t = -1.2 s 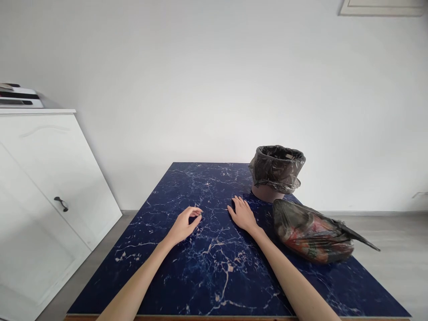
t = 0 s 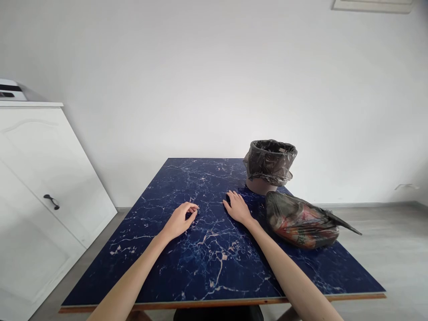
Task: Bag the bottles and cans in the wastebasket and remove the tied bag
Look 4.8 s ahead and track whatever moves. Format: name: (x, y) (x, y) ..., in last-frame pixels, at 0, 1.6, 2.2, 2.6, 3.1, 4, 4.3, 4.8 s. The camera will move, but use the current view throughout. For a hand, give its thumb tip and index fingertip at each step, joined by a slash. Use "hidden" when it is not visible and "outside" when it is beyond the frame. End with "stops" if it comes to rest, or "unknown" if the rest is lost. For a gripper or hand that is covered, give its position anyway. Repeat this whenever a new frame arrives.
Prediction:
black plastic bag: (302, 221) (296, 222) (243, 214) (234, 213) (234, 213) (225, 214) (217, 216) (215, 217)
left hand: (198, 211)/(200, 210) (199, 218)/(201, 219) (199, 217)/(202, 216) (200, 219)/(202, 217) (210, 225)/(206, 216) (210, 222)/(218, 214) (207, 223)/(221, 218) (203, 213)/(208, 215)
right hand: (224, 201)/(227, 193) (334, 232)/(331, 221) (258, 242)/(259, 224) (248, 251)/(245, 241) (252, 245)/(257, 225) (230, 254)/(231, 249) (220, 255)/(225, 256) (228, 250)/(234, 256)

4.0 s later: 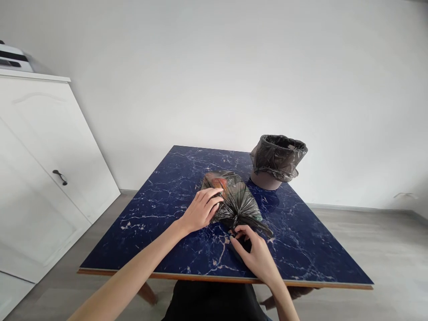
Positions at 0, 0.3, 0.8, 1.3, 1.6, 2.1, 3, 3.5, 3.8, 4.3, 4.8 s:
black plastic bag: (231, 201) (223, 202) (221, 203) (222, 203) (222, 205) (224, 208) (215, 212) (213, 220) (211, 220) (205, 216) (207, 217)
clear bottle with teal cap: hidden hidden hidden hidden hidden hidden hidden (217, 230) (217, 230) (217, 230) (203, 223)
left hand: (216, 207)/(224, 200) (212, 208)/(226, 204) (209, 199)/(213, 201) (212, 205)/(216, 206) (215, 206)/(215, 208) (217, 211)/(216, 207) (192, 181)/(193, 188) (192, 187)/(188, 179) (213, 242)/(216, 246) (189, 226)/(194, 217) (204, 232)/(203, 211)
right hand: (233, 237)/(234, 233) (224, 237)/(228, 239) (232, 233)/(236, 239) (237, 231)/(242, 230) (224, 239)/(224, 234) (232, 239)/(238, 254) (228, 253)/(238, 265) (227, 262)/(222, 244) (236, 227)/(235, 221) (233, 224)/(228, 220) (227, 189)/(225, 188)

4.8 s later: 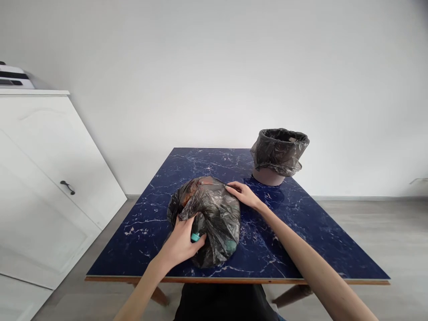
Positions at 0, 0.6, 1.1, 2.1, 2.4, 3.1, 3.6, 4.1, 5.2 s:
black plastic bag: (209, 218) (232, 208) (227, 209) (228, 210) (228, 208) (229, 210) (227, 202) (228, 195) (217, 192)
clear bottle with teal cap: (204, 225) (200, 204) (160, 181) (157, 170) stops
clear bottle with teal cap: hidden hidden hidden hidden hidden hidden hidden (218, 203) (177, 189)
left hand: (206, 234)/(203, 212) (196, 215)/(193, 197) (152, 169)/(144, 166) (182, 188)/(178, 182) (217, 219)/(221, 220) (221, 245)/(224, 248) (221, 233)/(226, 232) (212, 211)/(212, 210) (160, 177)/(150, 174)
right hand: (227, 188)/(225, 187) (270, 184)/(272, 191) (269, 184)/(270, 191) (265, 185)/(268, 193) (264, 185)/(267, 193) (259, 187)/(261, 194) (261, 187)/(262, 194) (274, 183)/(274, 191) (265, 185)/(264, 189)

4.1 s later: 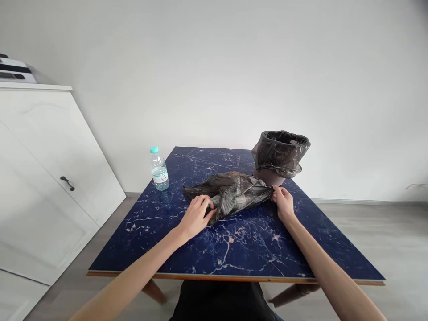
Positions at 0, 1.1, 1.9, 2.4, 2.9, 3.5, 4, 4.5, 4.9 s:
black plastic bag: (229, 194) (219, 191) (230, 192) (229, 193) (229, 194) (228, 195) (226, 205) stops
clear bottle with teal cap: (219, 202) (181, 186) (157, 178) (144, 181) (146, 180) stops
left hand: (214, 209)/(213, 209) (164, 174)/(154, 171) (121, 159)/(112, 161) (127, 156)/(116, 154) (150, 165)/(133, 158) (186, 185)/(188, 179) (222, 224)/(241, 234) (205, 206)/(213, 193) (222, 201)/(227, 195)
right hand: (274, 184)/(274, 191) (266, 185)/(264, 189) (274, 184)/(274, 188) (277, 184)/(276, 188) (276, 184)/(275, 188) (267, 185)/(268, 190) (265, 189)/(261, 188) (264, 188)/(261, 190) (262, 188)/(257, 184)

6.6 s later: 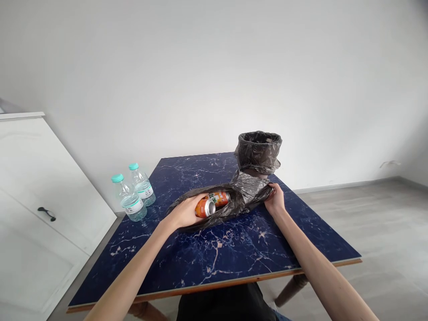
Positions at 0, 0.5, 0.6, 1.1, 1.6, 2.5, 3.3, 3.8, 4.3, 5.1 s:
black plastic bag: (229, 202) (223, 203) (223, 205) (222, 211) (222, 211) (229, 202) (228, 207) (224, 212) stops
orange soda can: (205, 208) (154, 178) (146, 173) (166, 190) (159, 191) (161, 194) stops
orange soda can: (219, 198) (219, 198) (219, 198) (219, 198) (219, 198) (224, 193) (224, 194) (203, 167) (164, 187) (154, 208)
left hand: (207, 217)/(209, 195) (139, 171)/(156, 169) (142, 167)/(148, 164) (173, 194)/(178, 188) (182, 195)/(184, 191) (217, 200)/(220, 187) (218, 203)/(217, 186) (189, 173)/(200, 167) (167, 188)/(150, 168) (162, 201)/(150, 195)

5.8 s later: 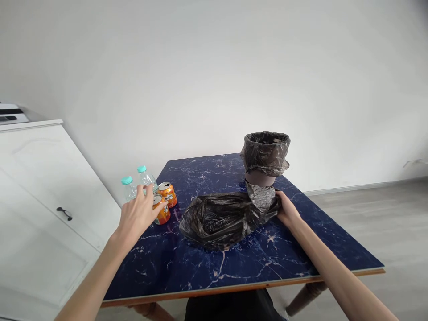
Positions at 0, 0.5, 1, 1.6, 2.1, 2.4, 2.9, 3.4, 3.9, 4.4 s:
black plastic bag: (227, 218) (235, 246) (232, 252) (248, 252) (251, 252) (251, 252) (253, 252) (249, 245) (235, 251) (231, 248)
left hand: (166, 199)/(156, 187) (216, 220)/(218, 216) (211, 203)/(220, 205) (214, 225)/(212, 219) (204, 238)/(204, 233) (212, 230)/(212, 230) (230, 232)/(227, 214) (246, 247)/(245, 222) (226, 245)/(227, 220) (199, 272)/(208, 243)
right hand: (272, 190)/(270, 192) (276, 242)/(276, 240) (255, 224)/(258, 222) (262, 214)/(267, 213) (266, 222)/(264, 204) (257, 250)/(255, 231) (257, 244)/(254, 223) (260, 217)/(253, 208) (256, 220)/(251, 209) (271, 271)/(257, 230)

